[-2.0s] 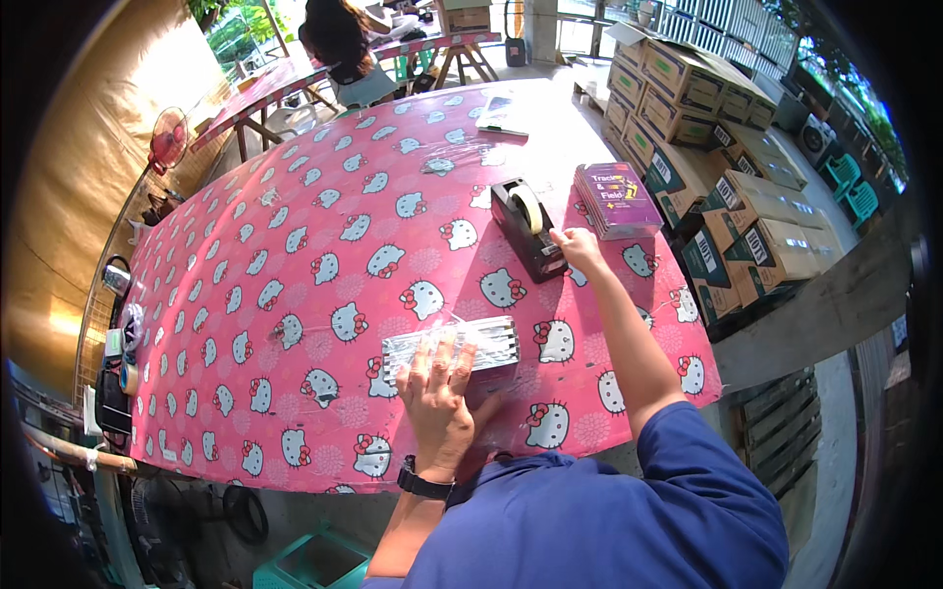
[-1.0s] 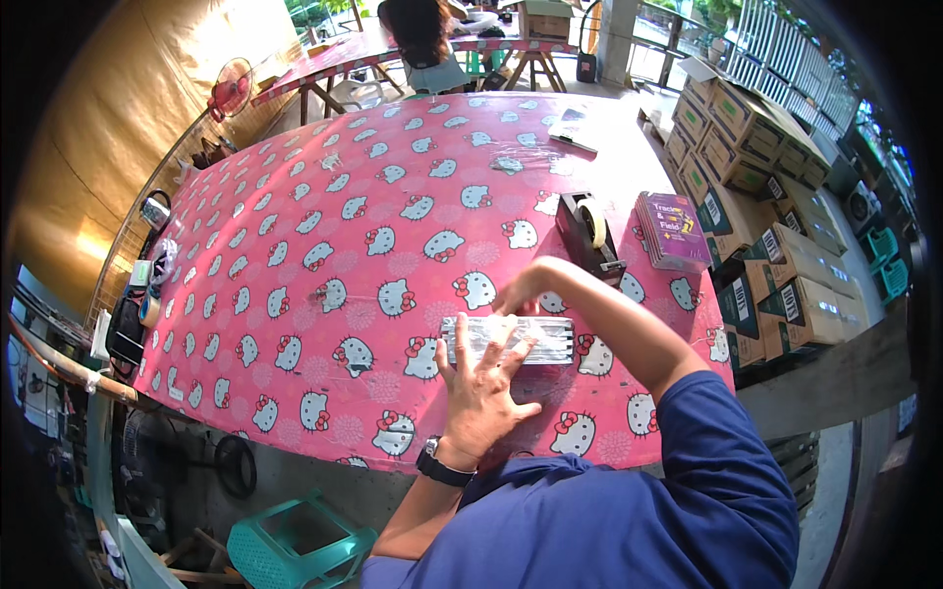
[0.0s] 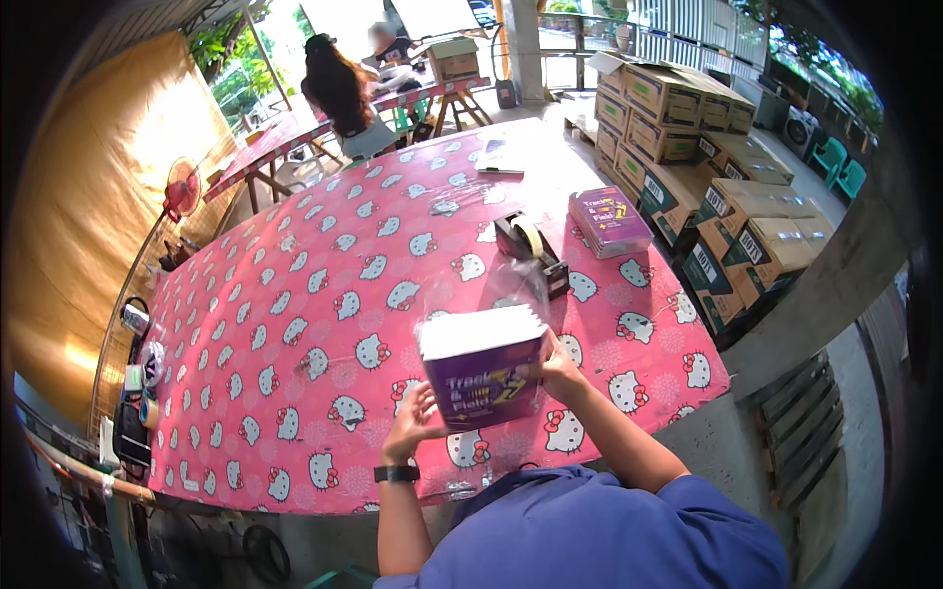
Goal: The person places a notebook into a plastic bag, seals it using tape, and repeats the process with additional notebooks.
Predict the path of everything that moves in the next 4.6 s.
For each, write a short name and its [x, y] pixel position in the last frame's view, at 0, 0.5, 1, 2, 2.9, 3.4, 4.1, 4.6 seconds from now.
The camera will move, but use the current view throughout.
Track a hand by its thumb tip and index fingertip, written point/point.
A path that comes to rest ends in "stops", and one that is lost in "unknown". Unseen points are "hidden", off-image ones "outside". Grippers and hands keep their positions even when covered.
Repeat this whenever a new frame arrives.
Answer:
stack of spiral notebooks in a clear plastic bag: [483, 368] [477, 378] [482, 376] [491, 360] [476, 381] [477, 379] [473, 380] [482, 388]
left hand: [447, 427]/[437, 377] [414, 359]/[420, 320] [440, 332]/[435, 306] [507, 351]/[494, 331] [446, 325]/[475, 288] [454, 324]/[484, 288] [426, 426]/[405, 379] [466, 450]/[470, 391]
right hand: [520, 371]/[523, 330] [522, 289]/[518, 268] [520, 309]/[529, 282] [554, 299]/[546, 308] [526, 408]/[503, 389] [531, 405]/[508, 389] [545, 415]/[487, 393] [547, 418]/[484, 405]

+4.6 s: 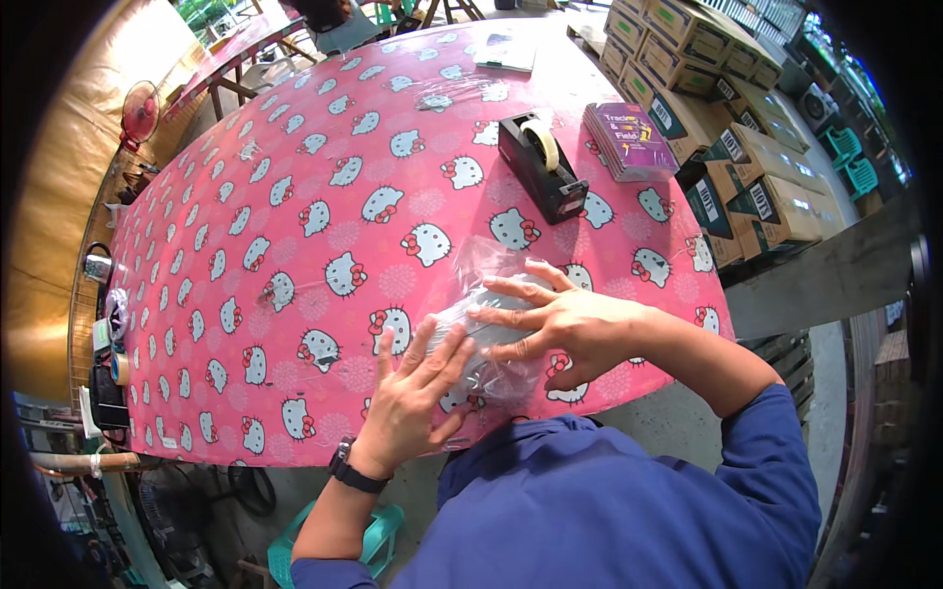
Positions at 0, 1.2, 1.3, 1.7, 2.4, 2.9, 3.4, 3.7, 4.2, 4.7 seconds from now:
left hand: [463, 411]/[472, 344] [466, 389]/[490, 322] [464, 390]/[487, 323] [467, 390]/[492, 321] [446, 279]/[435, 245] [435, 289]/[409, 247] [482, 284]/[502, 256] [470, 283]/[454, 251] [481, 362]/[485, 298] [463, 353]/[471, 337]
right hand: [561, 378]/[489, 363] [542, 209]/[542, 218] [532, 203]/[530, 214] [517, 301]/[543, 260] [482, 210]/[466, 201] [518, 260]/[509, 223] [511, 287]/[501, 264] [479, 259]/[471, 247] [536, 356]/[489, 297] [519, 335]/[500, 327]

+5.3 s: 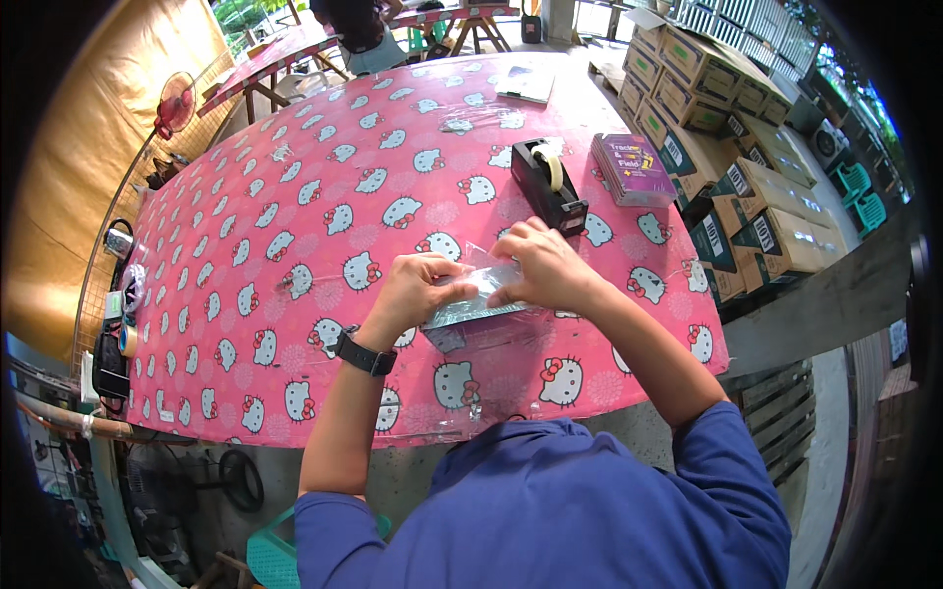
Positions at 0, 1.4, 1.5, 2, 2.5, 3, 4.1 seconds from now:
stack of spiral notebooks in a clear plastic bag: [483, 306] [486, 326] [490, 325] [486, 328] [490, 323] [489, 324] [653, 259]
left hand: [477, 289]/[468, 272] [483, 377]/[440, 353] [486, 377]/[442, 355] [488, 377]/[438, 358] [496, 345]/[428, 309] [513, 365]/[436, 320] [645, 306]/[685, 273]
right hand: [491, 274]/[501, 240] [560, 189]/[568, 198] [568, 187]/[574, 190] [508, 360]/[519, 351] [505, 373]/[519, 345] [507, 352]/[503, 285] [720, 258]/[689, 251]

